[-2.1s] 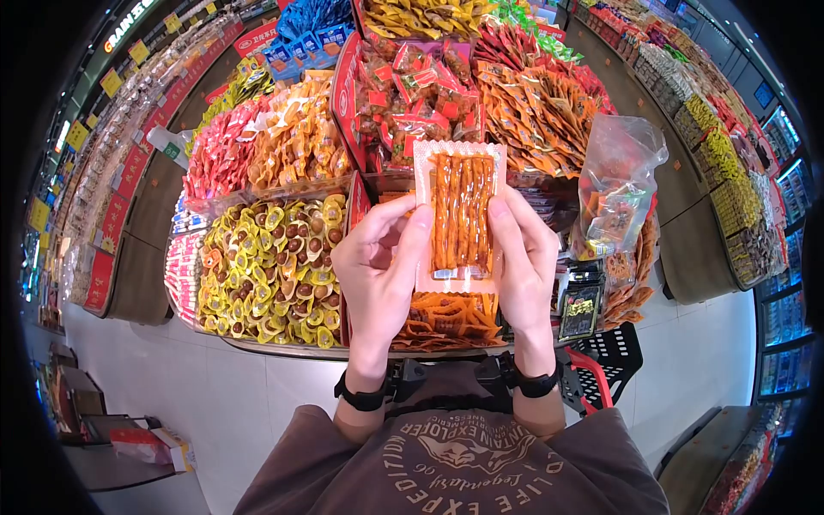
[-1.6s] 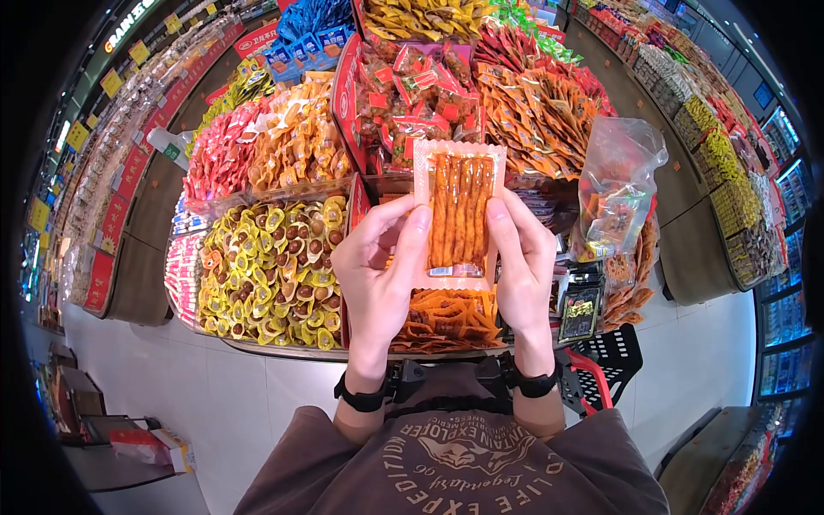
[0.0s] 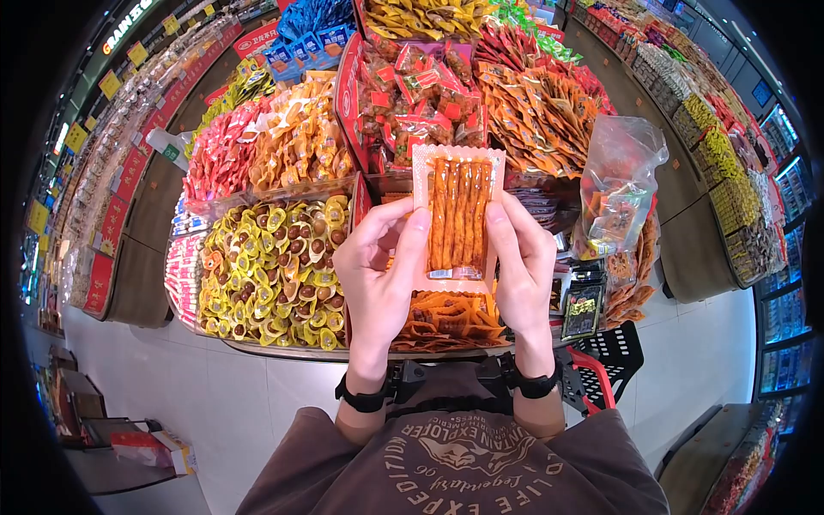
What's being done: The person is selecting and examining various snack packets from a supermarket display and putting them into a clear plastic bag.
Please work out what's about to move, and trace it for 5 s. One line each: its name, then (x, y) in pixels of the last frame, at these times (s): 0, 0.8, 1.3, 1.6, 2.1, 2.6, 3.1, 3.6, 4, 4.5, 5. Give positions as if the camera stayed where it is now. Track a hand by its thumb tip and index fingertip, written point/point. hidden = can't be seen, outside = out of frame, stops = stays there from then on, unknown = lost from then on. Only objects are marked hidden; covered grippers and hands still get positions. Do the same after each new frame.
orange spicy stick snack packet: (457, 218) (479, 206) (499, 212) (498, 210) (489, 221) (494, 228) (539, 222) (569, 221) (578, 241) (598, 241) (608, 254)
left hand: (420, 213)/(418, 199) (457, 232)/(461, 206) (470, 232)/(457, 209) (470, 232)/(455, 211) (466, 235)/(452, 205) (468, 224)/(457, 211) (515, 219)/(504, 219) (550, 220)/(540, 214) (556, 243)/(547, 238) (576, 245)/(569, 237) (590, 252)/(584, 239)
right hand: (493, 207)/(474, 181) (469, 228)/(464, 210) (526, 216)/(511, 205) (531, 214)/(521, 196) (521, 217)/(519, 187) (529, 220)/(524, 194) (566, 212)/(557, 191) (593, 214)/(582, 197) (597, 239)/(590, 225) (619, 241)/(612, 229) (631, 247)/(620, 227)

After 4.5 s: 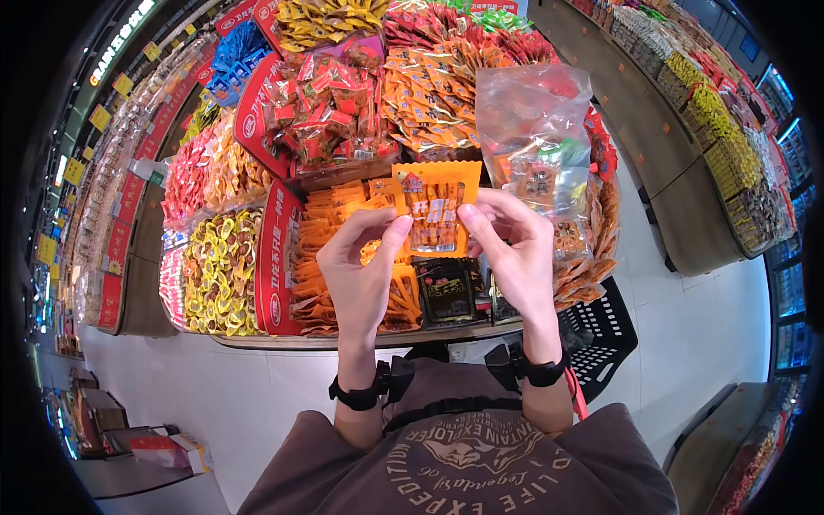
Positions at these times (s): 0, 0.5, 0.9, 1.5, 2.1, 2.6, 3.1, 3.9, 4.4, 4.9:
orange spicy stick snack packet: (435, 210) (432, 223) (424, 219) (415, 191) (430, 203) (430, 208) (413, 216) (442, 233) (435, 242) (406, 241)
left hand: (403, 219)/(397, 211) (400, 225)/(393, 211) (390, 222)/(383, 208) (395, 216)/(395, 201) (402, 212)/(396, 196) (401, 214)/(396, 193) (411, 229)/(405, 214) (393, 274)/(386, 262) (397, 269)/(384, 264) (396, 280)/(382, 277)
right hand: (462, 206)/(460, 193) (462, 210)/(455, 188) (452, 207)/(447, 186) (413, 226)/(422, 183) (457, 202)/(456, 176) (456, 203)/(460, 173) (450, 197)/(448, 186) (453, 225)/(455, 211) (443, 235)/(444, 220) (410, 234)/(411, 220)

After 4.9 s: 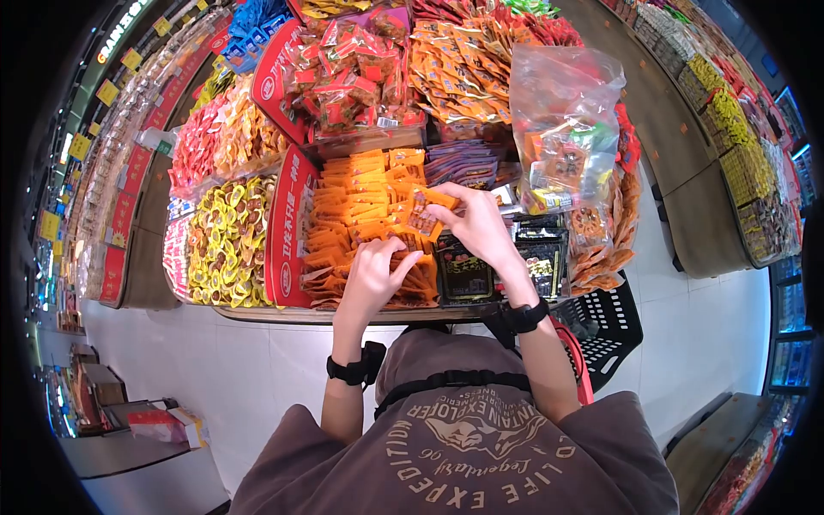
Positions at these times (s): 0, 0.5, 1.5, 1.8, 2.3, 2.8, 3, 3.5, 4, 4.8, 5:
orange spicy stick snack packet: (431, 212) (410, 239) (407, 238) (407, 232) (409, 232) hidden hidden hidden hidden hidden hidden
orange spicy stick snack packet: hidden hidden hidden hidden hidden hidden hidden hidden hidden (551, 99) (559, 70)
left hand: (417, 253)/(402, 249) (417, 257)/(402, 250) (403, 246)/(399, 228) stops
right hand: (436, 206)/(438, 191) (407, 239)/(403, 227) (421, 233)/(416, 227) (418, 234)/(414, 222) (424, 233)/(420, 219) (579, 53)/(568, 45) (561, 92)/(556, 86) (554, 110)/(552, 105) (539, 118)/(537, 115) (569, 83)/(568, 76) (583, 55)/(583, 50)

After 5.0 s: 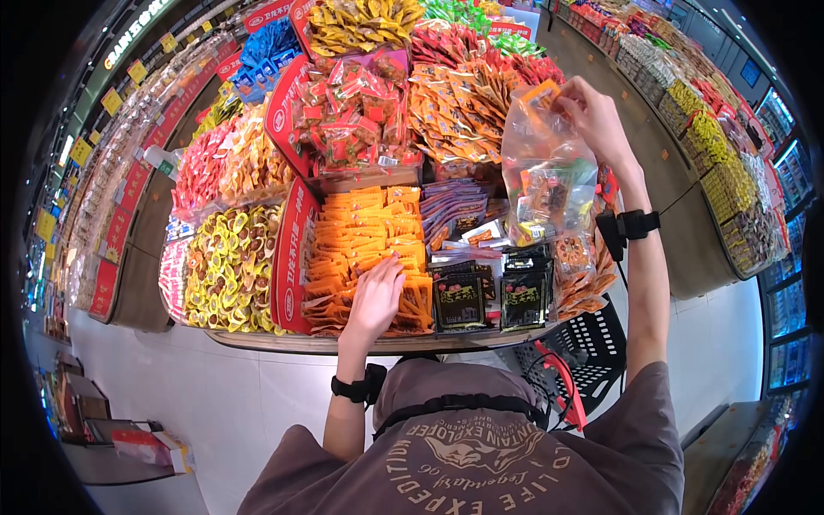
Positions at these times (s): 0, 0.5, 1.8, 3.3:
orange spicy stick snack packet: (542, 112) (528, 102) (425, 235) (452, 220)
left hand: (401, 275)/(399, 264) (401, 274)/(399, 265) (421, 256)/(422, 242) (418, 210)/(421, 201)
right hand: (563, 97)/(564, 92) (548, 80)/(546, 77) (439, 225)/(441, 223) (487, 191)/(483, 219)

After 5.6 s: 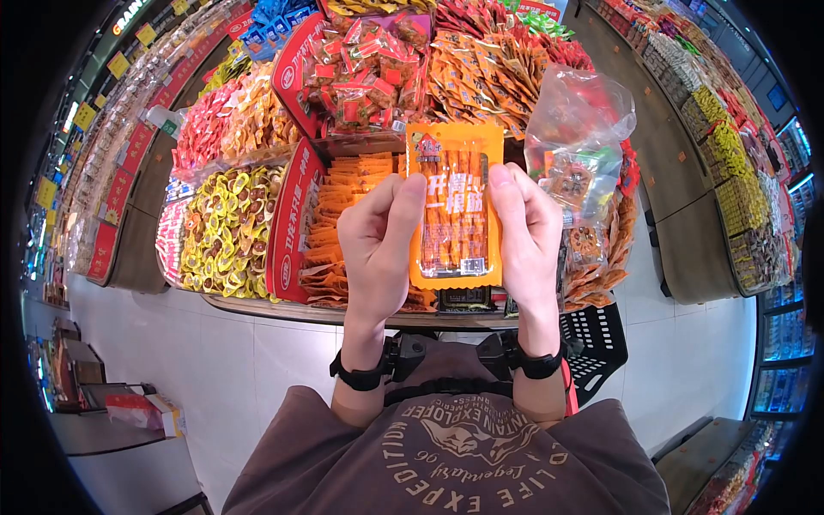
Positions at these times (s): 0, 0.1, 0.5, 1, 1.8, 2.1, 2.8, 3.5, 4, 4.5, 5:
orange spicy stick snack packet: (455, 205) (456, 205) (459, 205) (458, 225) (411, 215) (331, 202) (301, 173) (294, 161) (314, 164) (316, 171) (297, 173)
right hand: (495, 170)/(497, 209) (496, 170)/(498, 210) (498, 170)/(501, 212) (494, 190)/(497, 228) (436, 182)/(450, 215) (352, 170)/(371, 196) (309, 165)/(315, 176) (310, 153)/(313, 163) (338, 159)/(342, 165) (345, 144)/(351, 172) (321, 146)/(329, 174)

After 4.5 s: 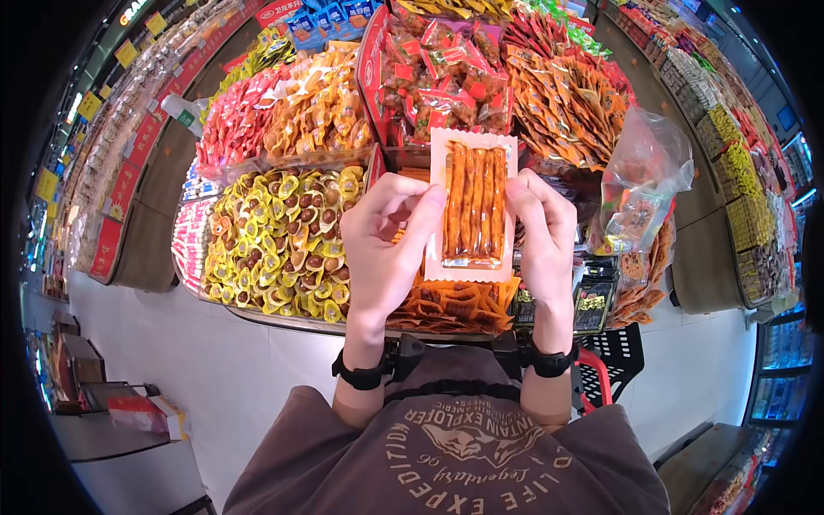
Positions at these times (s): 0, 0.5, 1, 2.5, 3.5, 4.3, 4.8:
orange spicy stick snack packet: (472, 205) (444, 202) (431, 193) (544, 174) (545, 187) (505, 213) (511, 212)
left hand: (434, 191)/(433, 196) (407, 191)/(406, 197) (397, 191)/(399, 188) (523, 186)/(511, 165) (520, 176)/(509, 154) (461, 217)/(452, 211) (469, 246)/(463, 237)
right hand: (511, 182)/(504, 209) (482, 177)/(479, 208) (468, 178)/(454, 196) (567, 170)/(558, 168) (567, 169)/(566, 199) (525, 195)/(528, 193) (533, 198)/(535, 196)

